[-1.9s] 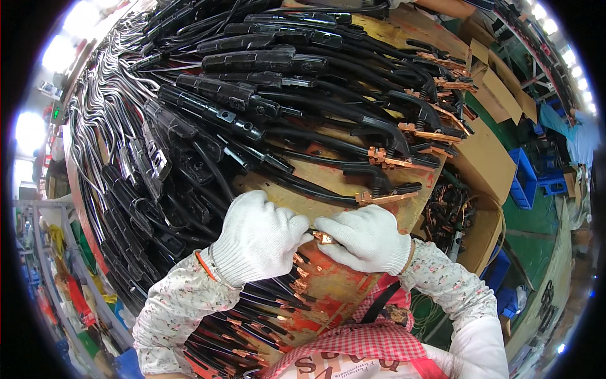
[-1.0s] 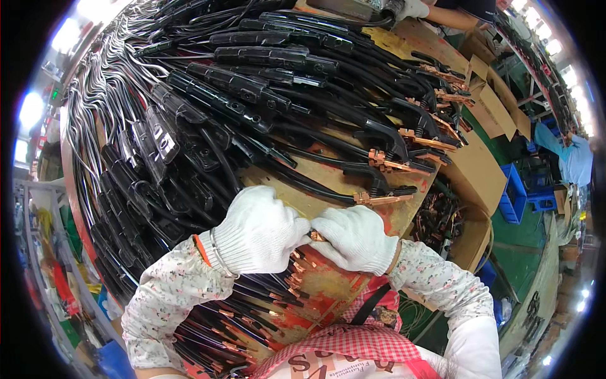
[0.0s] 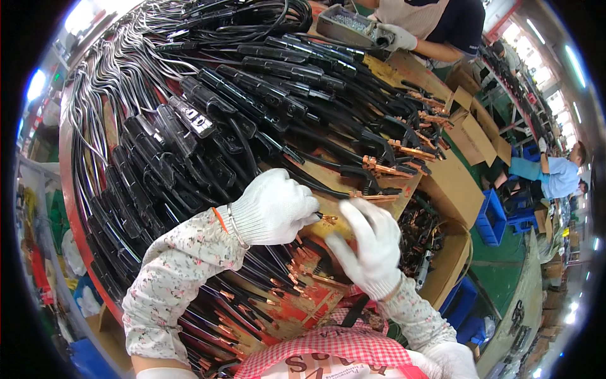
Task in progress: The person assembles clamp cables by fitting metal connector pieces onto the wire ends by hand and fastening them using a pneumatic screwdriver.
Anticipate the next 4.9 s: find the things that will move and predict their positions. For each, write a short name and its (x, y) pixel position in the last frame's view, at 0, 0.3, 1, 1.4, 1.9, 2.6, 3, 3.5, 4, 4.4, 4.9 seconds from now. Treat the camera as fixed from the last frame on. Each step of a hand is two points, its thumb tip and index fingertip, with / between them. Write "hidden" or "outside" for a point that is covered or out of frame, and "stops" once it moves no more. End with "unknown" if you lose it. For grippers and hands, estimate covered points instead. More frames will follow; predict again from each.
black and copper clamp: (327, 275) (327, 275) (327, 275) (317, 265) (353, 227) (351, 230) (343, 232) (333, 233) (337, 239) (334, 239) (346, 243)
black cable with handle sleeve: (250, 157) (256, 161) (248, 166) (245, 155) (261, 157) (252, 163) (255, 179) (269, 187) stops
left hand: (308, 220)/(297, 214) (309, 225)/(302, 221) (304, 228)/(299, 220) (315, 223)/(311, 214) (333, 223)/(335, 214) (326, 229)/(327, 224) (319, 247)/(306, 229) (316, 243)/(305, 236) (320, 248)/(307, 239) stops
right hand: (332, 241)/(340, 213) (322, 237)/(327, 224) (341, 232)/(335, 253) (317, 279)/(319, 259) (346, 239)/(351, 222) (337, 245)/(343, 222) (335, 243)/(341, 223) (338, 243)/(340, 227) (344, 245)/(340, 227) (341, 248)/(339, 228) (341, 250)/(338, 227)

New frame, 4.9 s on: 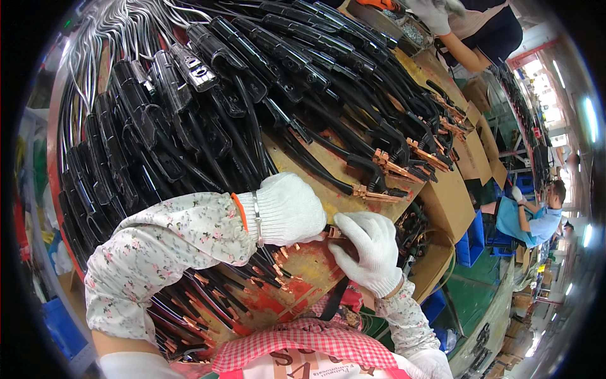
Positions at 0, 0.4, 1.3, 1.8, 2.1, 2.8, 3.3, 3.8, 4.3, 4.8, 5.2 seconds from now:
black and copper clamp: (343, 239) (368, 233) (347, 233) (346, 257) (324, 249) (365, 261) (332, 275) (348, 229) (355, 232) (339, 230) (331, 228)
black cable with handle sleeve: (266, 159) (261, 151) (252, 147) (256, 149) (256, 147) (256, 145) (259, 148) (260, 144) (261, 147) (254, 150) (254, 148)
left hand: (309, 237)/(295, 222) (326, 226)/(333, 209) (317, 225)/(315, 218) (324, 224)/(312, 221) (327, 217)/(314, 219) (325, 221)/(320, 213) (327, 225)/(320, 219) (331, 223)/(326, 217) (329, 224)/(330, 216) (320, 227)/(311, 224) (323, 224)/(308, 224)
right hand: (332, 244)/(336, 219) (356, 238)/(371, 219) (327, 237)/(346, 213) (334, 253)/(346, 220) (324, 231)/(334, 202) (389, 225)/(364, 232) (352, 223)/(337, 234) (336, 237)/(348, 216) (335, 239)/(354, 215) (334, 240)/(344, 219) (323, 237)/(330, 210)

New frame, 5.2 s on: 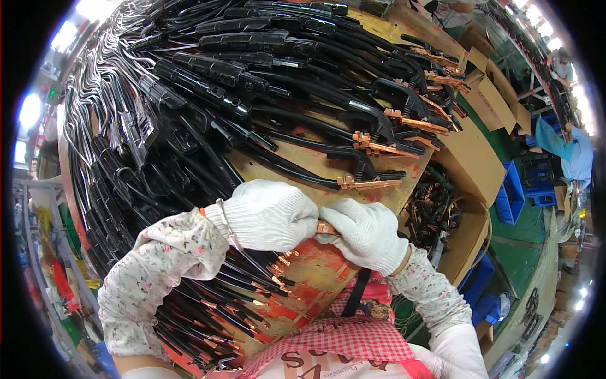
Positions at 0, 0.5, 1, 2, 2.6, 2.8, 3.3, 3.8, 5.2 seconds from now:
black and copper clamp: (329, 228) (318, 226) (313, 225) (316, 225) (345, 220) (334, 217) (339, 212) (334, 215) (332, 219)
black cable with handle sleeve: (228, 171) (218, 173) (220, 172) (222, 166) (235, 166) (215, 164) (228, 166) (229, 162) (231, 170)
silver pneumatic screwdriver: (437, 248) (437, 248) (437, 248) (437, 248) (436, 249) (434, 239) (426, 247) (490, 219) (469, 261)
left hand: (314, 228)/(302, 230) (291, 234)/(286, 224) (290, 242)/(280, 231) (303, 239)/(287, 224) (319, 230)/(314, 205) (311, 228)/(310, 201) (317, 221)/(313, 201) (318, 223)/(307, 206) (323, 226)/(305, 215)
right hand: (324, 238)/(322, 210) (316, 242)/(313, 209) (311, 242)/(306, 211) (316, 241)/(313, 214) (425, 250)/(434, 251) (424, 241)/(435, 241) (439, 230)/(425, 224) (426, 213)/(438, 165) (393, 262)/(413, 217)

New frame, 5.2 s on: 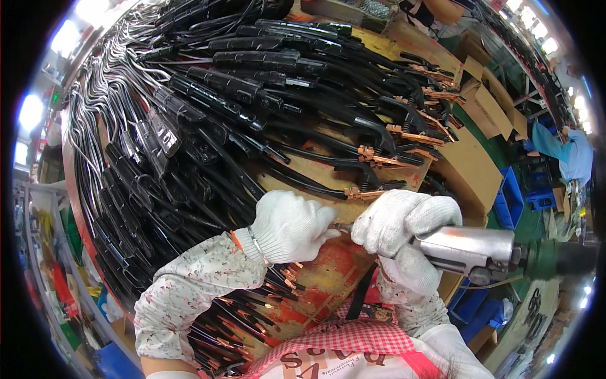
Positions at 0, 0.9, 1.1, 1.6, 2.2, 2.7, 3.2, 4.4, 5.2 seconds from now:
black and copper clamp: (341, 227) (380, 188) (371, 186) (373, 191) stops
black cable with handle sleeve: (246, 182) (274, 165) (266, 162) (273, 174) (303, 186) stops
silver pneumatic screwdriver: (464, 251) (446, 255) stops
black and copper clamp: hidden hidden hidden hidden hidden (431, 243) (355, 238) (347, 225) (329, 234)
black cable with handle sleeve: hidden hidden hidden hidden (259, 207) (255, 204) (254, 216) (239, 165) (244, 186)
left hand: (332, 235)/(315, 224) (352, 196)/(360, 171) (344, 197)/(350, 167) (356, 207)/(351, 174) (332, 279)/(346, 248) (268, 211)/(267, 206) (272, 278)/(262, 256) (313, 221)/(321, 206) (315, 236)/(308, 238)
right hand: (400, 257)/(415, 219) (428, 256)/(440, 254) (415, 216)/(426, 211) (401, 195)/(409, 186) (411, 198)/(415, 195) (440, 233)/(427, 230) (371, 232)/(356, 226) (345, 237)/(351, 215) (330, 242)/(329, 217)

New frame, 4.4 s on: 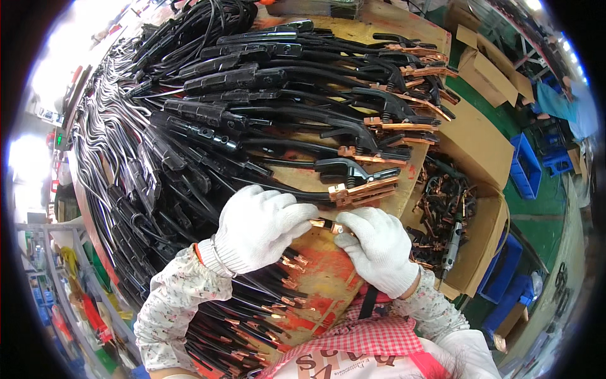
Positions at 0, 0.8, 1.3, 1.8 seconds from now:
black and copper clamp: (341, 228) (323, 240) stops
black cable with handle sleeve: (220, 188) (230, 205) (220, 198) (224, 198)
left hand: (303, 230)/(309, 213) (308, 244)/(302, 246) (293, 246)/(286, 236) (295, 247)/(295, 233)
right hand: (342, 240)/(343, 218) (327, 247)/(320, 223) (326, 249)/(317, 223) (322, 253)/(317, 228)

